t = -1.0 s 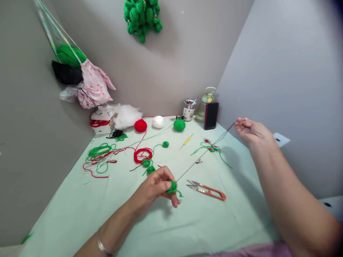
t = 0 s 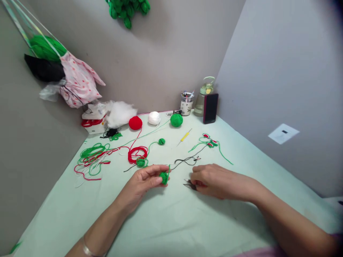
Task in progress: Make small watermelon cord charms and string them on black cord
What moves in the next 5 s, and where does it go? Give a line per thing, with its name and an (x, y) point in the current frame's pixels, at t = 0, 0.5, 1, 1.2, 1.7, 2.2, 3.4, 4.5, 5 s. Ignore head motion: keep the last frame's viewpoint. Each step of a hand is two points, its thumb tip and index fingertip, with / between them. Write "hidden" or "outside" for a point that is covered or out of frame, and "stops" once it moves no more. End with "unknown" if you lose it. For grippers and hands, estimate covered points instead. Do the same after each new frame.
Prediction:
orange thread snips: (193, 186) (194, 182) (185, 174) (194, 162) (188, 172) (186, 171) (179, 176) (189, 198) (189, 198)
small green crocheted watermelon ball: (164, 178) (165, 176) (167, 178) (167, 179) (174, 188) (172, 189) (176, 184) (172, 181) (171, 180)
left hand: (164, 178)/(168, 168) (168, 181)/(170, 167) (167, 177)/(169, 165) (166, 176)/(171, 172) (172, 187)/(178, 183) (174, 190)/(177, 186) (173, 188)/(176, 175) (172, 184)/(175, 171) (172, 182)/(172, 177)
right hand: (202, 188)/(203, 190) (190, 175)/(185, 183) (180, 183)/(179, 180) (183, 169)/(184, 171) (180, 181)/(178, 186) (180, 172)/(185, 180) (182, 182)/(186, 191) (177, 182)/(178, 184) (180, 172)/(179, 171)

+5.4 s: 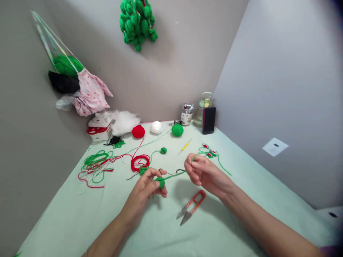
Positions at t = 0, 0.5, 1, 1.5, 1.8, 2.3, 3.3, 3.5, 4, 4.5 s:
small green crocheted watermelon ball: (160, 183) (156, 181) (124, 158) (143, 168) stops
length of black thread: (180, 171) (180, 171) (163, 170) (171, 171) (167, 185) (167, 163) (172, 166) (176, 159) (188, 174) (182, 182)
thin metal yarn needle: hidden hidden hidden hidden hidden hidden (199, 159) (213, 139) (249, 131) (226, 131)
left hand: (161, 180)/(161, 179) (154, 174)/(156, 173) (124, 155)/(125, 150) (151, 170)/(150, 165) (166, 185)/(167, 171) (147, 165)/(153, 172) (124, 161)/(125, 168) (124, 161)/(122, 168) (146, 176)/(141, 188) (163, 184)/(165, 197)
right hand: (191, 163)/(190, 165) (188, 149)/(188, 153) (178, 176)/(173, 179) (180, 174)/(177, 173) (171, 186)/(169, 186) (181, 163)/(177, 163) (200, 158)/(202, 160) (214, 140)/(213, 142) (244, 130)/(248, 133) (225, 134)/(228, 135)

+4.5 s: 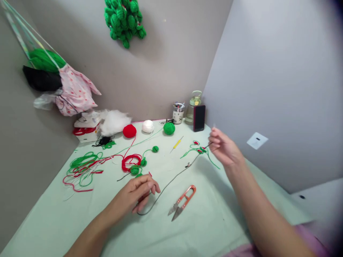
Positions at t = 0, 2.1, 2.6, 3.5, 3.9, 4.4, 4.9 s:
length of black thread: (174, 178) (65, 184) (93, 186) stops
thin metal yarn needle: (214, 127) (214, 133) hidden hidden hidden hidden (151, 164)
loose bundle of green yarn: (84, 162) (84, 162) (84, 162) (92, 156) (97, 157) (89, 159) (84, 162)
crocheted watermelon slice with green tail: (200, 151) (200, 151) (200, 151) (186, 159) (185, 159) (185, 159) hidden
left hand: (154, 182)/(156, 194) (62, 153)/(72, 159) (109, 161)/(108, 155) (105, 155)/(103, 158) (102, 164)/(101, 166) (95, 148)/(92, 151) (147, 166)/(142, 159)
right hand: (213, 130)/(216, 131) (215, 130)/(218, 132) (207, 135)/(210, 136) (187, 144)/(190, 148) (186, 144)/(189, 149) (187, 144)/(190, 147) (153, 163)/(159, 166)

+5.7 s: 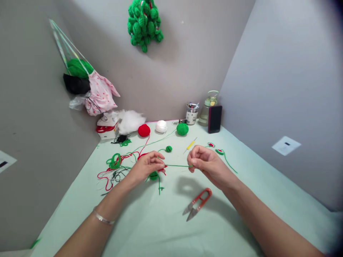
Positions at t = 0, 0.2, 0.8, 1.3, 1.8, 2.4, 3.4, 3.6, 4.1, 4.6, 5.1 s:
length of green yarn: (177, 166) (174, 166) (179, 156) (176, 168) (171, 171) (175, 169) (174, 166) stops
loose bundle of green yarn: (114, 161) (116, 161) (116, 162) (125, 168) stops
left hand: (167, 165)/(163, 160) (160, 157)/(157, 154) (168, 157)/(172, 163) (173, 173)/(174, 170) (168, 164)/(171, 162) (174, 178)/(180, 168) (172, 177)/(178, 163) (172, 178)/(178, 163) (171, 178)/(177, 163) (168, 176)/(176, 164) (164, 175)/(175, 164)
right hand: (190, 159)/(196, 160) (190, 156)/(195, 158) (190, 152)/(195, 154) (182, 159)/(187, 161) (174, 172)/(179, 176) (178, 165)/(179, 166) (177, 168)/(178, 175) (177, 167)/(179, 176) stops

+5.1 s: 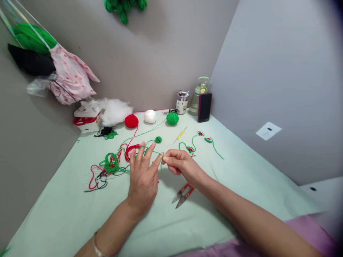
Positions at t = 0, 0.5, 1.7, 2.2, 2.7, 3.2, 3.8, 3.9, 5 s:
orange thread snips: (183, 194) (183, 194) (183, 194) (183, 194) (183, 194) (183, 195) (141, 135) (122, 132) (99, 171)
thin metal yarn needle: (162, 157) (160, 163) (158, 163) (152, 162) hidden hidden (82, 110) (88, 109) outside
length of green yarn: (161, 157) (158, 161) (157, 160) (158, 156) (152, 159) (121, 156) (87, 125) (94, 124) (31, 112)
left hand: (153, 167)/(164, 155) (153, 167)/(164, 154) (157, 161)/(157, 164) (153, 162)/(151, 165) (143, 155)/(143, 153) (117, 142)/(124, 147) (74, 115)/(83, 117) (81, 114)/(91, 117) outside
right hand: (163, 159)/(167, 166) (161, 160)/(167, 167) (160, 165)/(164, 171) (166, 158)/(167, 163) (165, 159)/(164, 162) (190, 197)/(182, 190) (135, 148)/(127, 141) (110, 149)/(105, 139) (99, 181)/(100, 179)

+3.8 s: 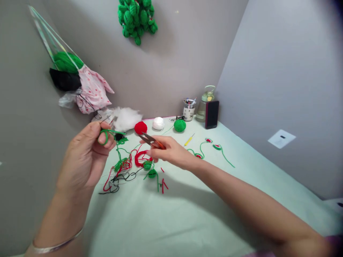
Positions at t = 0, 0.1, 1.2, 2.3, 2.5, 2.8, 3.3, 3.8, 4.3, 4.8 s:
orange thread snips: (153, 142) (137, 140) (114, 175) (136, 219) (136, 219) (136, 219) hidden hidden hidden hidden
thin metal yarn needle: (106, 121) (111, 120) (45, 104) (202, 138) (211, 131) (204, 138) (191, 151) (176, 164) (179, 165) (180, 167)
length of green yarn: (109, 133) (114, 133) (69, 123) (192, 161) (205, 160) (208, 164) (196, 176) (183, 179) (186, 176) (188, 173)
crocheted watermelon slice with green tail: (198, 156) (198, 156) (198, 156) (198, 156) (198, 156) (199, 156) (182, 167) (169, 167) (171, 170) (173, 172)
left hand: (99, 125)/(107, 127) (104, 124)/(113, 127) (46, 114)/(51, 114) (183, 175)/(185, 177) (173, 193)/(174, 184) (156, 184)/(163, 186) (175, 179)/(181, 172) (171, 166)/(169, 163) (177, 170)/(171, 168) (176, 171)/(175, 169)
right hand: (147, 154)/(139, 147) (126, 154)/(121, 145) (114, 184)/(114, 183) (202, 137)/(202, 143) (209, 135)/(209, 139) (201, 154)/(203, 155) (182, 164)/(188, 164) (179, 166)/(178, 166) (183, 164)/(180, 167) (187, 164)/(182, 170)

